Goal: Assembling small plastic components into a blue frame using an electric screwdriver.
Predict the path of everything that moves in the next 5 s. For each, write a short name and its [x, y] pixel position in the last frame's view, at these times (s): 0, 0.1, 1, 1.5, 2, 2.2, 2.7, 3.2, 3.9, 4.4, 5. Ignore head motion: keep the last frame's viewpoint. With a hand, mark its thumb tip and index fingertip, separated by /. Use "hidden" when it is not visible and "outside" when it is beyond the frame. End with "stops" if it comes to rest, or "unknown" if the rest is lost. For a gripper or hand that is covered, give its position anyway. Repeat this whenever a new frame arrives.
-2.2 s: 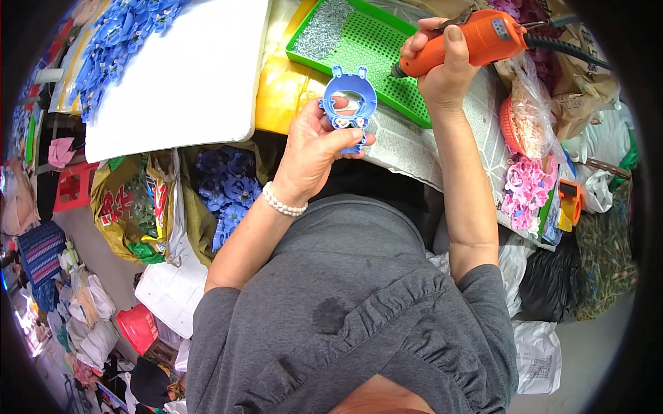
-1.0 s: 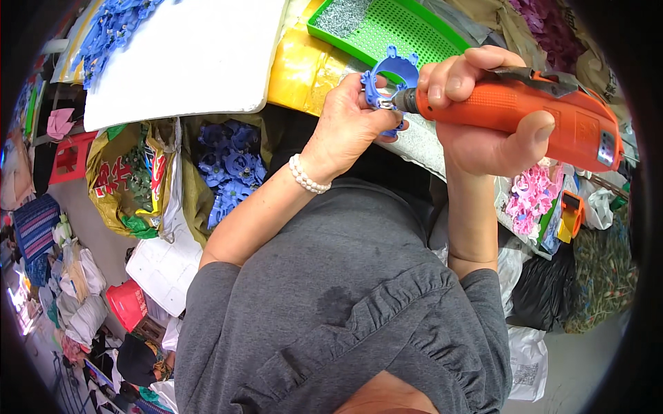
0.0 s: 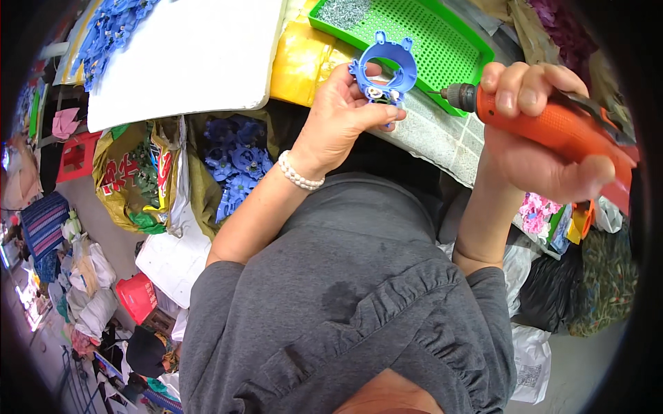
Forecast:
orange electric screwdriver: [554, 129] [548, 123] [540, 108] [529, 106] [528, 111] [516, 113] [523, 131] [527, 145] [526, 138] [531, 141] [531, 126]
blue plastic toy frame: [384, 72] [382, 74] [319, 71] [288, 100] [237, 171] hidden hidden hidden hidden hidden hidden
left hand: [391, 108]/[380, 70] [388, 110]/[379, 70] [319, 52]/[396, 52] [283, 79]/[363, 65] [230, 182]/[215, 163] [241, 188]/[212, 170] [272, 173]/[257, 152] [279, 176]/[271, 161] [242, 112]/[236, 104] [274, 61]/[274, 54] outside
right hand: [610, 207]/[564, 73] [600, 176]/[543, 61] [560, 119]/[503, 52] [545, 110]/[496, 57] [547, 111]/[505, 64] [540, 114]/[497, 66] [534, 126]/[495, 79] [523, 143]/[500, 104] [523, 137]/[502, 100] [524, 141]/[504, 105] [524, 122]/[505, 92]

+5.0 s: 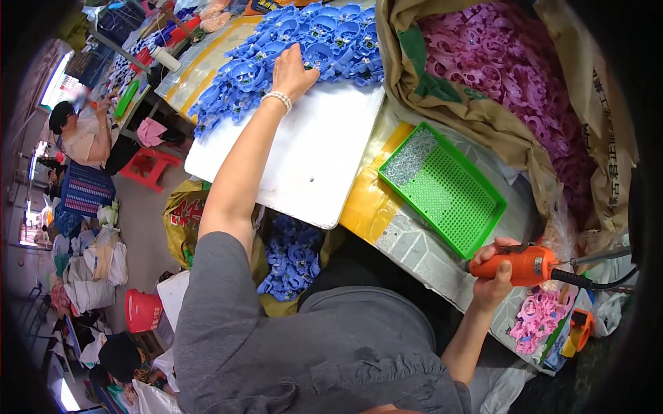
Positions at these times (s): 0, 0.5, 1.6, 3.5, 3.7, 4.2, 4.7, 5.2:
orange electric screwdriver: [515, 265] [512, 259] [519, 264] [515, 195] [522, 213] [494, 251] [489, 253] [474, 269]
blue plastic toy frame: [318, 57] [316, 61] [306, 82] [416, 226] stops
left hand: [314, 67]/[298, 49] [315, 74]/[305, 58] [309, 92]/[308, 83] [420, 255]/[421, 230] [420, 252]/[419, 232] [420, 251]/[426, 231] [419, 252]/[424, 233] [421, 252]/[421, 238]
right hand: [506, 264]/[502, 239] [505, 258]/[500, 233] [513, 260]/[506, 224] [520, 187]/[490, 169] [546, 220]/[503, 177] [526, 290]/[479, 217] [504, 279]/[470, 216] [484, 302]/[459, 233]

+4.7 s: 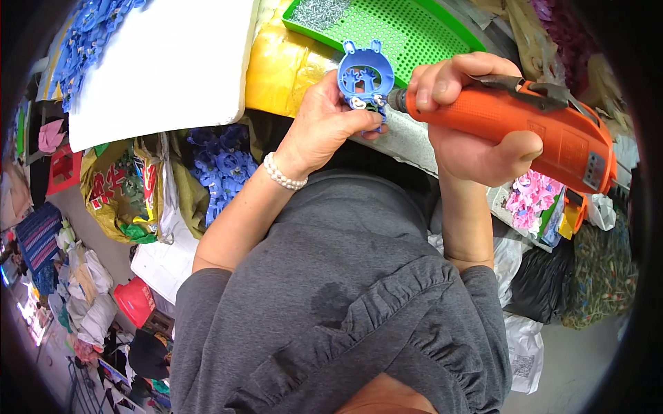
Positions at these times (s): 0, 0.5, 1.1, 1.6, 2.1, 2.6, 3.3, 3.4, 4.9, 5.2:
orange electric screwdriver: [513, 119] [494, 146] [521, 48] [504, 42] [502, 42] [537, 84] [507, 124] [508, 121] [495, 116] [508, 131]
blue plastic toy frame: [366, 80] [365, 83] [359, 86] [366, 84] [370, 82] [373, 84] stops
left hand: [377, 116]/[378, 90] [380, 117]/[375, 96] [381, 124]/[371, 80] [384, 125]/[376, 84] [384, 121]/[376, 83] [385, 120]/[376, 89] [388, 121]/[382, 89] [391, 123]/[385, 90] [372, 97]/[379, 79] [370, 99]/[378, 78]
right hand: [546, 170]/[463, 54] [517, 207]/[451, 81] [542, 45]/[479, 1] [514, 33]/[463, 5] [513, 34]/[462, 6] [582, 120]/[511, 27] [566, 191]/[480, 58] [559, 177]/[476, 60] [539, 157]/[455, 50] [565, 199]/[488, 65]

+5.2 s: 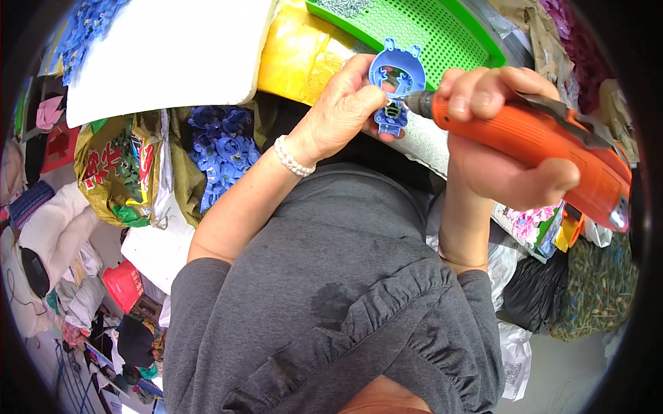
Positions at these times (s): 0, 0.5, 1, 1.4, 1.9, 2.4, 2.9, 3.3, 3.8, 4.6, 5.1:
orange electric screwdriver: [534, 140] [533, 139] [523, 135] [520, 144] [512, 159] [554, 222] [547, 156] [530, 155] [529, 156] [533, 136] [531, 128]
blue plastic toy frame: [396, 80] [397, 77] [397, 76] [397, 76] [394, 71] [404, 92] [365, 118] [282, 151] [220, 140] hidden hidden
left hand: [388, 92]/[396, 72] [401, 119]/[400, 70] [401, 116]/[402, 75] [406, 115]/[405, 81] [412, 103]/[399, 71] [400, 130]/[401, 92] [366, 156]/[369, 113] [291, 178]/[278, 149] [242, 148]/[219, 135] [80, 65]/[70, 65] unknown
right hand: [578, 212]/[522, 73] [575, 208]/[517, 70] [564, 198]/[496, 61] [548, 209]/[486, 70] [528, 194]/[471, 73] [575, 310]/[588, 174] [571, 161]/[526, 87] [558, 157]/[519, 100] [545, 150]/[506, 98] [539, 125]/[514, 89] [532, 118]/[513, 81]

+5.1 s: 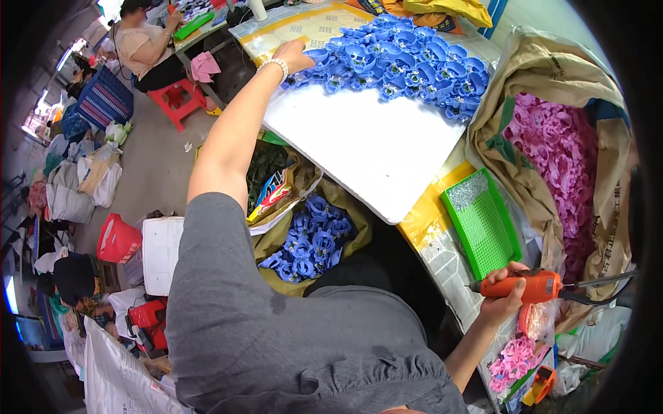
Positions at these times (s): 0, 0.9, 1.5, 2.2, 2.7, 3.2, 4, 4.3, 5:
orange electric screwdriver: [521, 287] [524, 297] [536, 291] [542, 248] [540, 233] [536, 233] [535, 233] [535, 233] [537, 284]
blue plastic toy frame: [315, 56] [382, 112] [435, 204] [453, 245] [457, 252] stops
left hand: [312, 63]/[303, 51] [382, 141]/[374, 102] [438, 232]/[442, 211] [449, 266]/[462, 245] [455, 274]/[460, 251] [455, 277]/[456, 253] stops
right hand: [522, 279]/[519, 264] [525, 294]/[519, 273] [537, 288]/[524, 263] [536, 236]/[529, 229] [542, 225]/[528, 213] [538, 223]/[525, 213] [537, 222]/[525, 214] [536, 222]/[525, 214] [549, 298]/[531, 249]

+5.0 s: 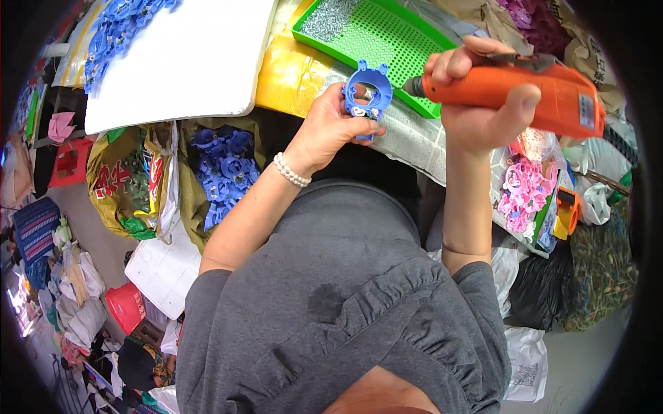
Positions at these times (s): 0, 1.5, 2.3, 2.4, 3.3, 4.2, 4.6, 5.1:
orange electric screwdriver: [513, 93] [477, 115] [488, 44] [488, 46] [494, 67] [484, 45] [468, 32] [469, 32]
blue plastic toy frame: [368, 95] [364, 94] [353, 82] [352, 82] [320, 80] [346, 80] [356, 81] [360, 83]
left hand: [376, 123]/[369, 96] [376, 122]/[367, 95] [368, 112]/[361, 78] [367, 113]/[361, 79] [319, 103]/[339, 73] [358, 108]/[352, 75] [366, 111]/[358, 79] [371, 113]/[363, 82]
right hand: [548, 116]/[471, 39] [475, 116]/[418, 70] [481, 28]/[448, 15] [484, 30]/[449, 16] [486, 45]/[458, 31] [465, 21]/[450, 17] [456, 12]/[442, 10] [455, 15]/[432, 8]

